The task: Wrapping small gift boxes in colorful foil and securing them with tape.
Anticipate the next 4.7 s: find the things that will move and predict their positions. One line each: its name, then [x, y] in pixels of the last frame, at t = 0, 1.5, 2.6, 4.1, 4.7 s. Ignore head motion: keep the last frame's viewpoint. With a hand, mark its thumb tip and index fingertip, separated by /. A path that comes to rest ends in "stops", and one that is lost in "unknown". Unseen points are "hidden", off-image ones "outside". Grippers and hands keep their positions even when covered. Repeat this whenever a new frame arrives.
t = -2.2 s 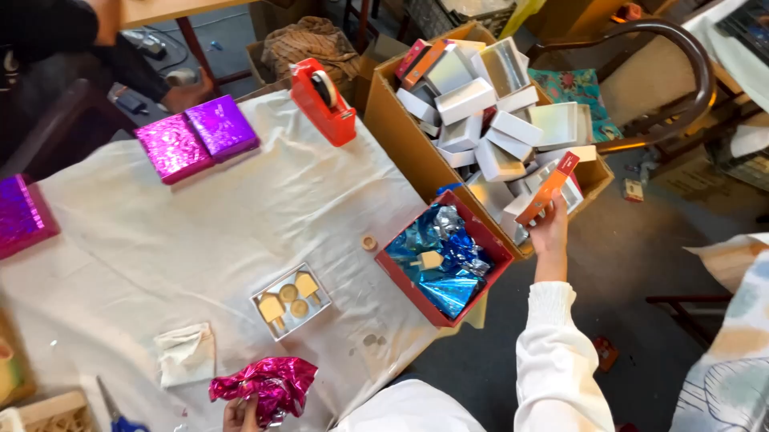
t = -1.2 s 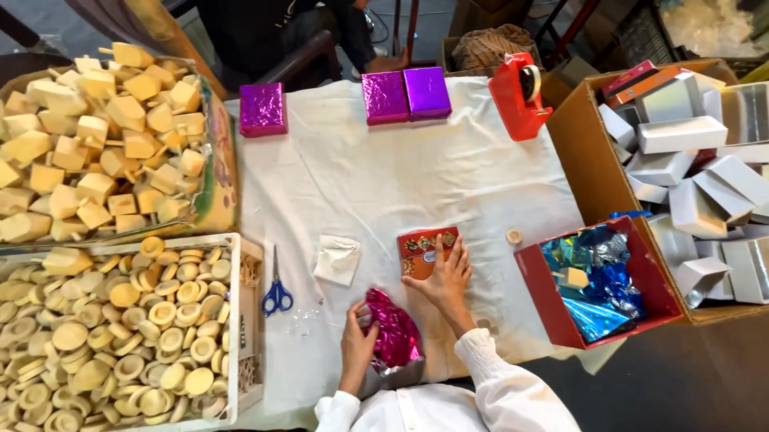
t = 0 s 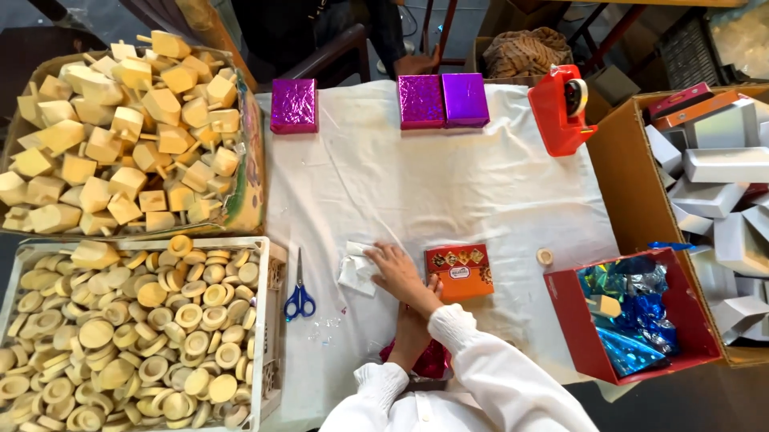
orange printed box lid: [459, 271] [443, 270] [456, 266] stops
small white cloth: [359, 268] [458, 254] [429, 253] [441, 253] [433, 271]
left hand: [441, 312]/[438, 284] [436, 301]/[417, 262] stops
right hand: [372, 275]/[366, 251] [453, 274]/[453, 251] [427, 298]/[426, 252] [439, 273]/[438, 248] [438, 293]/[431, 275]

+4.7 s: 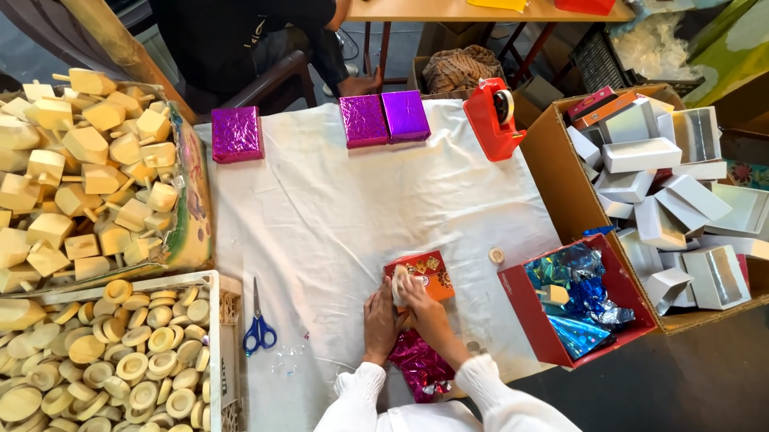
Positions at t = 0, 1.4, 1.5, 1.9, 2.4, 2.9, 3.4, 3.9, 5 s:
orange printed box lid: [421, 280] [413, 281] [410, 280] [415, 278] [402, 284] [370, 290] [405, 274] [405, 282] [413, 276]
pink and silver foil sheet: [421, 364] [421, 364] [421, 364] [421, 364] [421, 364] [421, 364] [421, 364] [411, 374] [396, 287]
small white cloth: [402, 283] [425, 270] [422, 255] [406, 289] [508, 273] [531, 268] [575, 295] stops
left hand: [408, 312]/[386, 277] [410, 311]/[383, 277] [410, 311]/[383, 277] [404, 310]/[381, 277] [397, 314]/[371, 282] [367, 322]/[338, 291] [402, 302]/[373, 272] [399, 312]/[371, 280] [385, 290]/[380, 288]
right hand: [409, 304]/[400, 287] [432, 291]/[424, 272] [425, 271]/[419, 255] [419, 309]/[406, 296] [522, 288]/[520, 276] [536, 284]/[546, 270] [449, 340]/[453, 308] [424, 364]/[418, 346] [393, 282]/[396, 270]

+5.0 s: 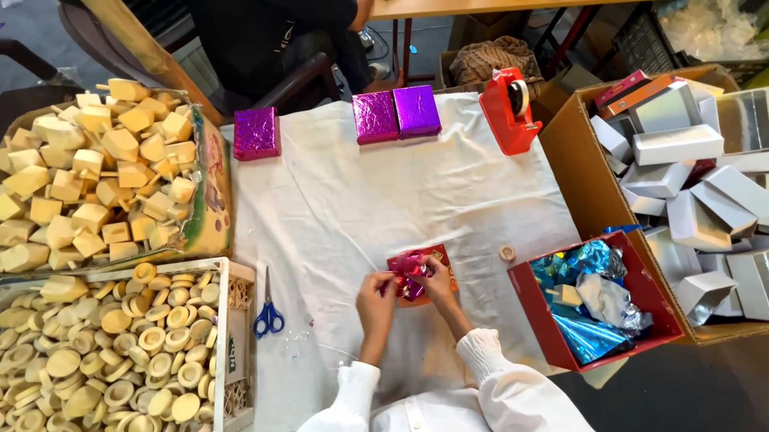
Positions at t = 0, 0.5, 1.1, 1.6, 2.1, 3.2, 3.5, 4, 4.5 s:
pink and silver foil sheet: [408, 276] [387, 285] [402, 296] [395, 278] [387, 277] [409, 303] [412, 309] [398, 298] [410, 280]
left hand: [395, 278]/[391, 276] [365, 286]/[370, 283] [367, 298]/[363, 300] [408, 298]/[397, 273] [353, 284]/[348, 277] [418, 291]/[409, 277] [410, 274]/[407, 270] [376, 243]/[372, 242] [374, 288]/[367, 269]
right hand: [410, 272]/[413, 260] [424, 267]/[408, 254] [410, 269]/[411, 271] [409, 269]/[413, 273] [414, 263]/[415, 268] [421, 263]/[419, 264] [423, 262]/[420, 264] [409, 275]/[408, 270] [448, 253]/[437, 252]

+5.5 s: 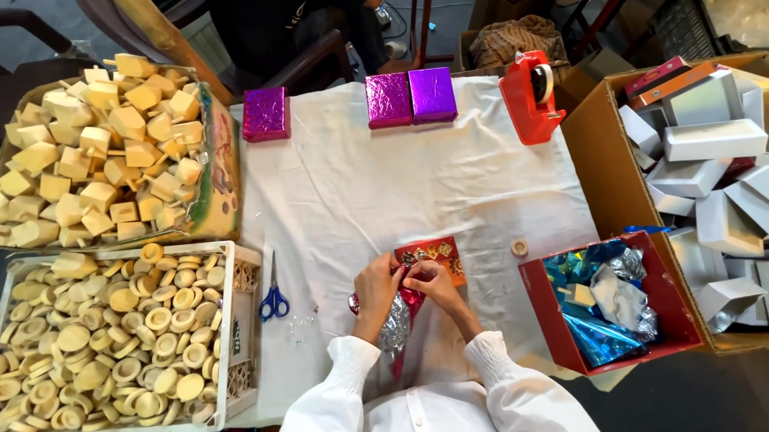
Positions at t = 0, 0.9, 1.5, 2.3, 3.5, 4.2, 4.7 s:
pink and silver foil sheet: [395, 318] [415, 315] [404, 308] [304, 320] [432, 311] [449, 323] [418, 310]
left hand: [402, 266]/[393, 265] [392, 272]/[383, 272] [360, 277]/[361, 276] [360, 260]/[367, 251] [391, 265]/[385, 260] [442, 283]/[418, 282] [385, 271]/[375, 253]
right hand: [406, 281]/[411, 278] [427, 273]/[430, 270] [447, 253]/[441, 252] [443, 254]/[425, 253] [441, 257]/[439, 257] [433, 261]/[438, 260] [436, 264]/[431, 249]

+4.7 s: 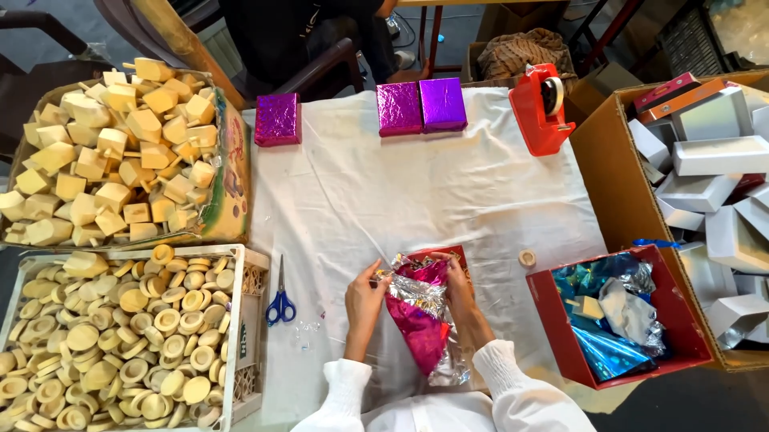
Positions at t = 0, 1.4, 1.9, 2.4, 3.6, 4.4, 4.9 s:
orange printed box lid: [442, 264] [442, 264] [442, 264] [442, 264] [460, 269] [489, 256] [470, 246]
pink and silver foil sheet: [423, 318] [407, 330] [423, 326] [419, 322] [426, 319] [432, 299] [436, 300]
left hand: [390, 278]/[379, 260] [353, 281]/[350, 274] [447, 319]/[444, 312] [424, 299]/[418, 290] [434, 300]/[408, 262] [444, 279]/[421, 244] [439, 270]/[423, 238]
right hand: [440, 271]/[435, 256] [439, 269]/[439, 261] [442, 276]/[442, 264] [438, 264]/[437, 261] [462, 269]/[465, 260] [507, 266]/[528, 254] [467, 271]/[490, 255]

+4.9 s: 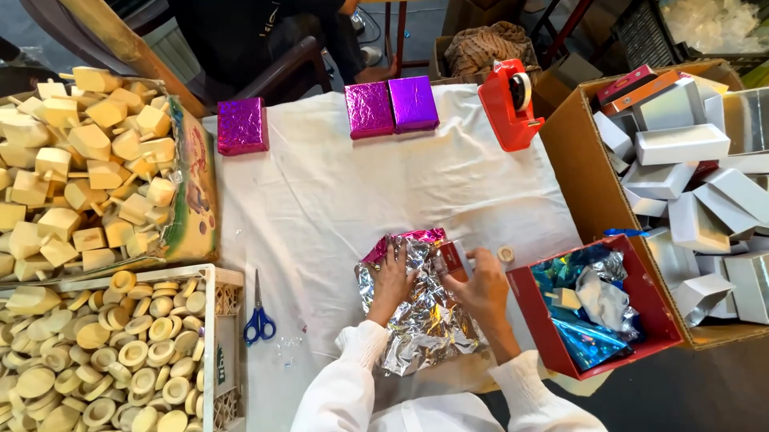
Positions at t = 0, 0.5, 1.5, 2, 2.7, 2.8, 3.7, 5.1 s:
orange printed box lid: [452, 260] [442, 273] [411, 315] [416, 319] [422, 315] hidden hidden hidden
white box base holding wooden pieces: hidden [418, 276] [406, 289] [412, 299] [415, 299] [411, 298] [406, 291] [402, 292]
pink and silver foil sheet: [417, 305] [408, 310] [413, 329] [417, 322] [418, 319] [416, 316] [410, 305] [403, 279]
left hand: [418, 273]/[400, 242] [379, 252]/[387, 239] [396, 318]/[362, 285] [398, 322]/[365, 291] [410, 321]/[395, 266] [406, 325]/[395, 270] [405, 313]/[393, 265] [399, 303]/[393, 267]
right hand: [447, 276]/[468, 259] [387, 287]/[405, 256] [418, 320]/[442, 265] [444, 287]/[451, 267] [422, 306]/[414, 262] [423, 312]/[413, 261] [421, 298]/[411, 263] [420, 293]/[416, 286]

